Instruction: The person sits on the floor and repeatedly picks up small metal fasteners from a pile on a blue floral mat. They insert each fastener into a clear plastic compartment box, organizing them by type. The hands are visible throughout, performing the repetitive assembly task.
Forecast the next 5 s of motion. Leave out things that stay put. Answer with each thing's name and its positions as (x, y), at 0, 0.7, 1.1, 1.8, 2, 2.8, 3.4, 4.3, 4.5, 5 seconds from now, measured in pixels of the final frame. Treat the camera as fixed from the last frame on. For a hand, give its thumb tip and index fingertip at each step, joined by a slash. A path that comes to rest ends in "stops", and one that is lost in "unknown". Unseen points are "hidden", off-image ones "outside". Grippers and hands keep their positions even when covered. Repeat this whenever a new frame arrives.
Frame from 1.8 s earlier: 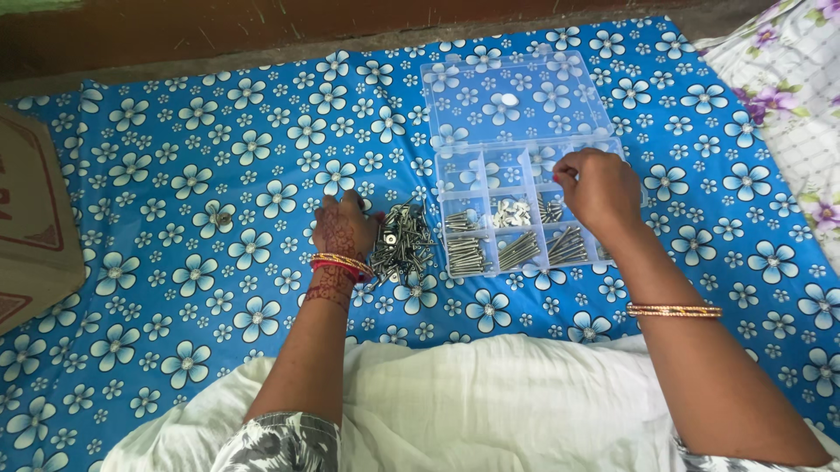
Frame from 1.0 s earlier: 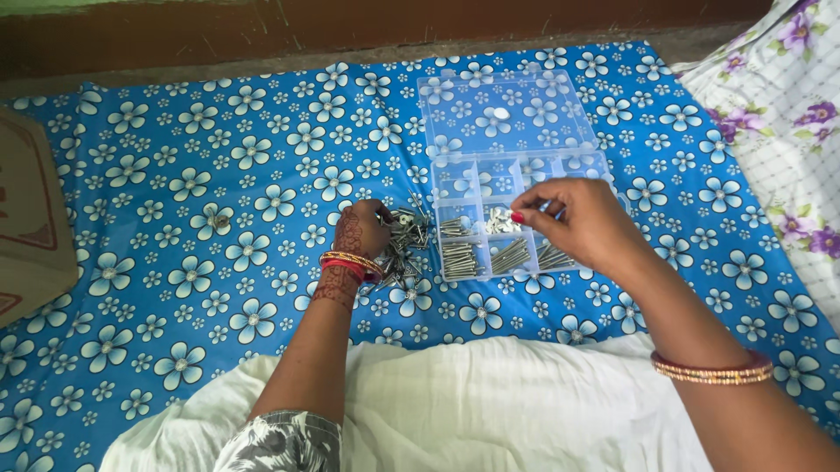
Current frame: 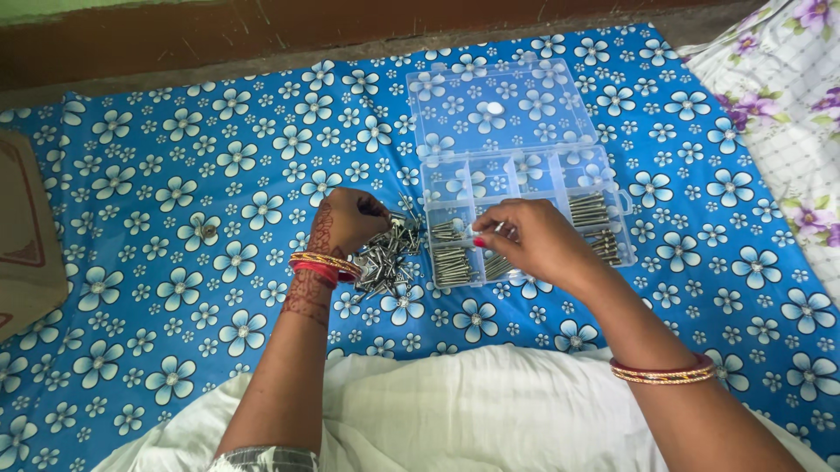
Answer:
short metal screw: (392, 216) (446, 222) (464, 204) (465, 204) (456, 209) (464, 213) hidden hidden hidden hidden
left hand: (388, 225)/(386, 219) (441, 224)/(431, 203) (458, 210)/(459, 201) (458, 203)/(457, 208) (453, 194)/(449, 206) (461, 204)/(461, 214) (455, 207)/(450, 206) (451, 207)/(444, 204) (444, 205)/(438, 204) (384, 228)/(368, 223)
right hand: (477, 240)/(473, 227) (456, 232)/(444, 211) (477, 203)/(469, 207) (475, 206)/(469, 201) (464, 214)/(460, 199) (469, 217)/(467, 207) (540, 202)/(538, 202) (546, 207)/(540, 208) (532, 195)/(526, 195) (482, 234)/(454, 234)

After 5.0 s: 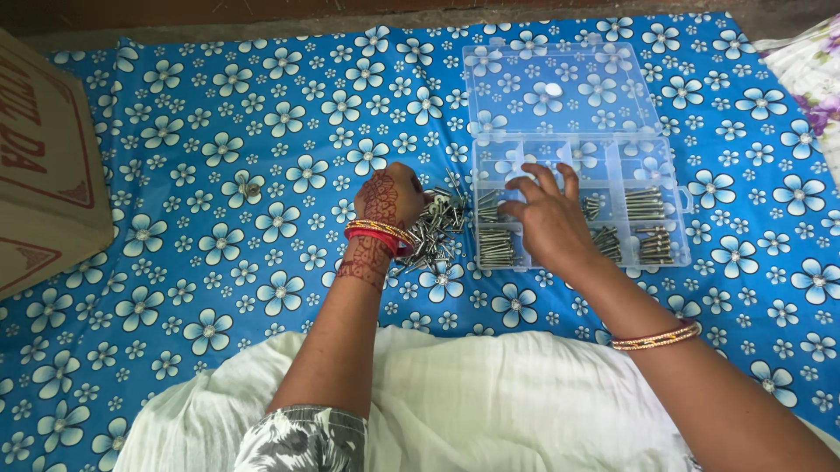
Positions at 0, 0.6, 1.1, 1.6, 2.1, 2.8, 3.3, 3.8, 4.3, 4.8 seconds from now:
long silver screw: hidden hidden hidden hidden (546, 189) (536, 192) (535, 196) (537, 195) (547, 190) (569, 179)
left hand: (432, 202)/(415, 196) (406, 198)/(412, 195) (417, 224)/(402, 205) (465, 210)/(462, 201) (529, 192)/(536, 188) (524, 195)/(526, 194) (522, 196)/(524, 195) (527, 195)/(528, 194) (536, 188)/(537, 186) (561, 184)/(557, 185)
right hand: (534, 218)/(504, 214) (532, 219)/(500, 217) (526, 205)/(509, 203) (523, 238)/(512, 204) (559, 197)/(556, 184) (547, 195)/(546, 188) (544, 205)/(541, 183) (543, 205)/(542, 190) (561, 193)/(548, 183) (584, 178)/(573, 166)

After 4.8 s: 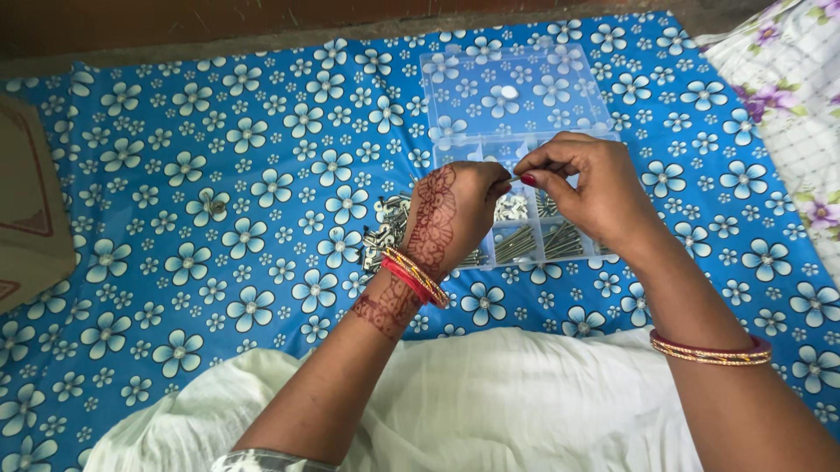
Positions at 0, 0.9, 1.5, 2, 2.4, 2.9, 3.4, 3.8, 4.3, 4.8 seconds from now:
long silver screw: (513, 180) (464, 194) (475, 192) (475, 192) (475, 193) (507, 203) hidden hidden hidden hidden
left hand: (506, 185)/(504, 185) (452, 198)/(448, 201) (463, 195)/(465, 187) (452, 190)/(463, 187) (454, 195)/(461, 191) (426, 201)/(425, 193) (362, 209)/(367, 208) (404, 247)/(406, 208) (377, 227)/(380, 219) (376, 217)/(373, 217)
right hand: (527, 178)/(516, 166) (481, 194)/(479, 184) (491, 192)/(480, 182) (489, 194)/(479, 173) (488, 197)/(480, 182) (496, 211)/(491, 203) (481, 227)/(477, 221) (478, 224)/(476, 213) (480, 215)/(475, 205) (480, 217)/(479, 207)

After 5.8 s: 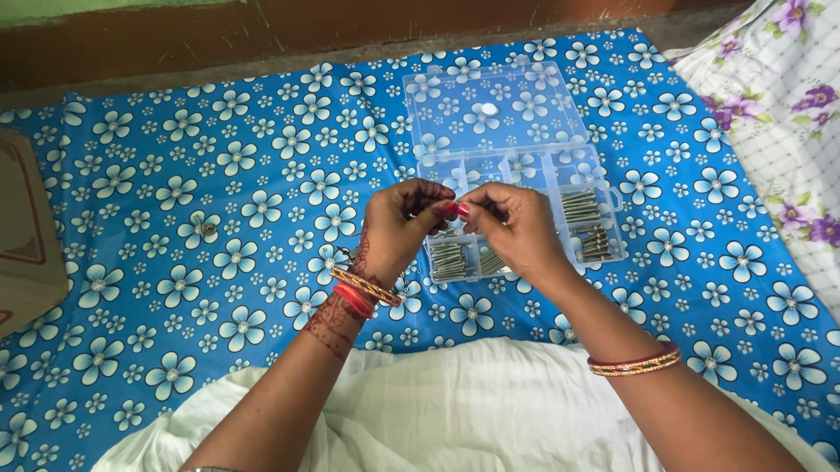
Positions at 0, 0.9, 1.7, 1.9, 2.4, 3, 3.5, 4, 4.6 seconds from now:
left hand: (449, 204)/(450, 198) (445, 202)/(442, 198) (389, 227)/(387, 188) (395, 233)/(398, 196) (385, 236)/(401, 212) (354, 247)/(367, 240) (390, 248)/(397, 243) (385, 244)/(392, 239) (383, 237)/(383, 235)
right hand: (465, 208)/(458, 207) (456, 218)/(453, 208) (546, 200)/(545, 196) (539, 201)/(539, 196) (533, 202)/(533, 198) (472, 250)/(471, 241) (475, 248)/(468, 237) (464, 251)/(460, 243) (456, 253)/(454, 242)

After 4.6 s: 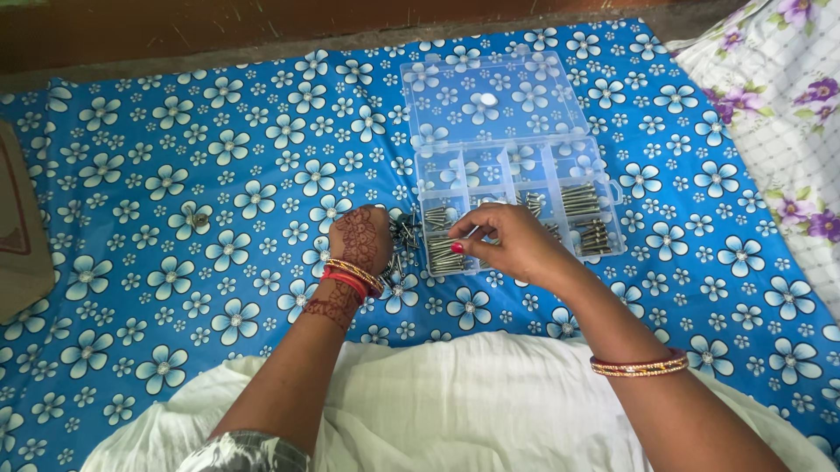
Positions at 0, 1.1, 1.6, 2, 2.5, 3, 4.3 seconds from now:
short dark screw: hidden hidden (453, 202) (455, 200) (539, 194) hidden hidden
left hand: (379, 230)/(378, 227) (442, 203)/(444, 205) (450, 200)/(443, 199) (448, 200)/(443, 197) (441, 199)/(434, 184) (418, 202)/(408, 190) (377, 206)/(375, 203)
right hand: (453, 246)/(451, 235) (463, 206)/(457, 200) (465, 204)/(460, 195) (465, 203)/(459, 192) (539, 196)/(539, 190) (553, 209)/(545, 207) (498, 201)/(492, 189)

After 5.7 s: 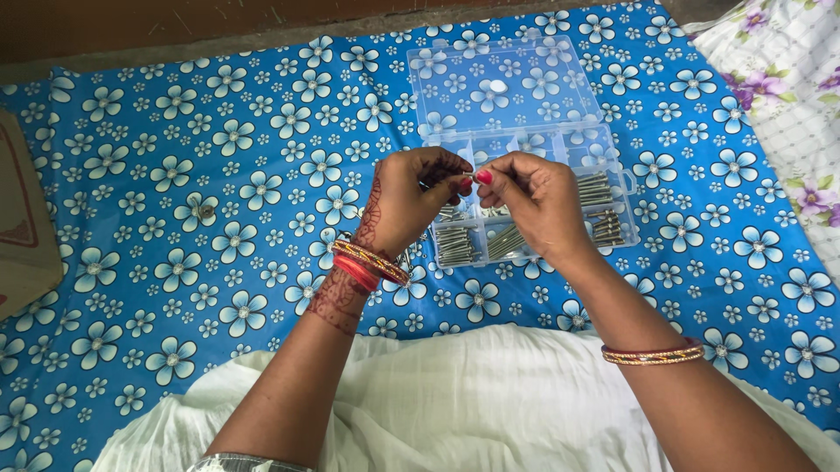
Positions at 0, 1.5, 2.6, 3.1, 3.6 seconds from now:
left hand: (464, 179)/(467, 171) (455, 192)/(460, 182) (390, 276)/(353, 210) (369, 205)/(373, 197) (389, 220)/(392, 208)
right hand: (486, 174)/(479, 176) (475, 185)/(474, 179) (487, 227)/(482, 216) (480, 216)/(471, 207) (474, 217)/(467, 209)

